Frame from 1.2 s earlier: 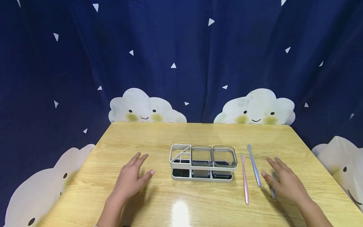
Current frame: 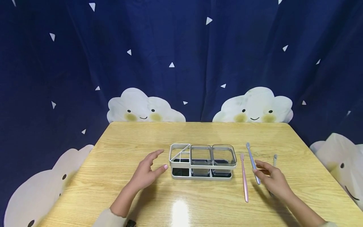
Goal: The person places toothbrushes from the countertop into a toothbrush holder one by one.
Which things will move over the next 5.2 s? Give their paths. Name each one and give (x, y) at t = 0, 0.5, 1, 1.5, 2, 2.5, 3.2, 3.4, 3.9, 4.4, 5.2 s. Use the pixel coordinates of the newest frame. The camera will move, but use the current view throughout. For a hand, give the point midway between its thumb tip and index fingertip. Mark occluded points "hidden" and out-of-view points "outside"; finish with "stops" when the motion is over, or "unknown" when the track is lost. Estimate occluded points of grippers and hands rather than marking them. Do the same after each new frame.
left hand: (168, 158) (171, 156) (175, 154) stops
right hand: (256, 164) (254, 164) (253, 164) (250, 163) (248, 164) (245, 166) (241, 171) (242, 172) (242, 170) (243, 170) (245, 167)

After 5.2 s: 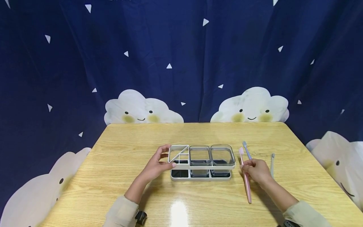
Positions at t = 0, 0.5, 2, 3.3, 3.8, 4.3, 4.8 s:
pink toothbrush: (246, 176) (247, 173) (249, 157) (245, 135) (239, 128) (225, 127) (212, 128)
right hand: (243, 167) (244, 162) (248, 147) (246, 128) (239, 124) (226, 123) (214, 123)

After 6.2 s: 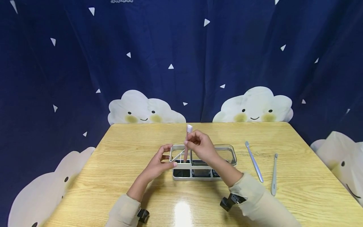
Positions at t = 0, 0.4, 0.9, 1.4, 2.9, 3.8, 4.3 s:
pink toothbrush: (187, 148) (186, 151) (185, 155) stops
right hand: (187, 141) (186, 145) (185, 150) (183, 151) (211, 142) (240, 141) (249, 143)

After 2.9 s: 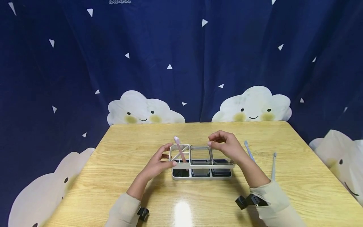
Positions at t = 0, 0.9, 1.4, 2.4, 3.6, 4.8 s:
right hand: (209, 141) (238, 140) (247, 142) (251, 144) (250, 150) (250, 153)

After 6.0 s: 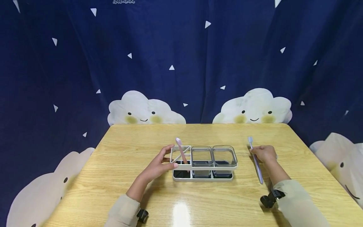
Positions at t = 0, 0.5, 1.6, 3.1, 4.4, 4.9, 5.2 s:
blue toothbrush: (256, 161) (256, 159) (255, 155) (251, 142) (238, 132) (229, 129) (221, 127)
right hand: (253, 151) (254, 148) (252, 142) (251, 130) (238, 119) (232, 118) (224, 118)

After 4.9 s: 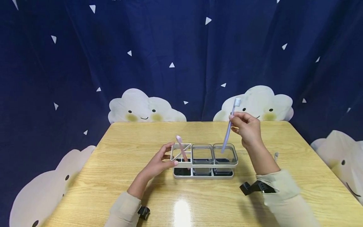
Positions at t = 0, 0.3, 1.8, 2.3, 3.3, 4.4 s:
blue toothbrush: (229, 127) (222, 125) (191, 145) (190, 152) stops
right hand: (232, 115) (224, 116) (194, 138) (191, 147) (198, 143) (235, 139)

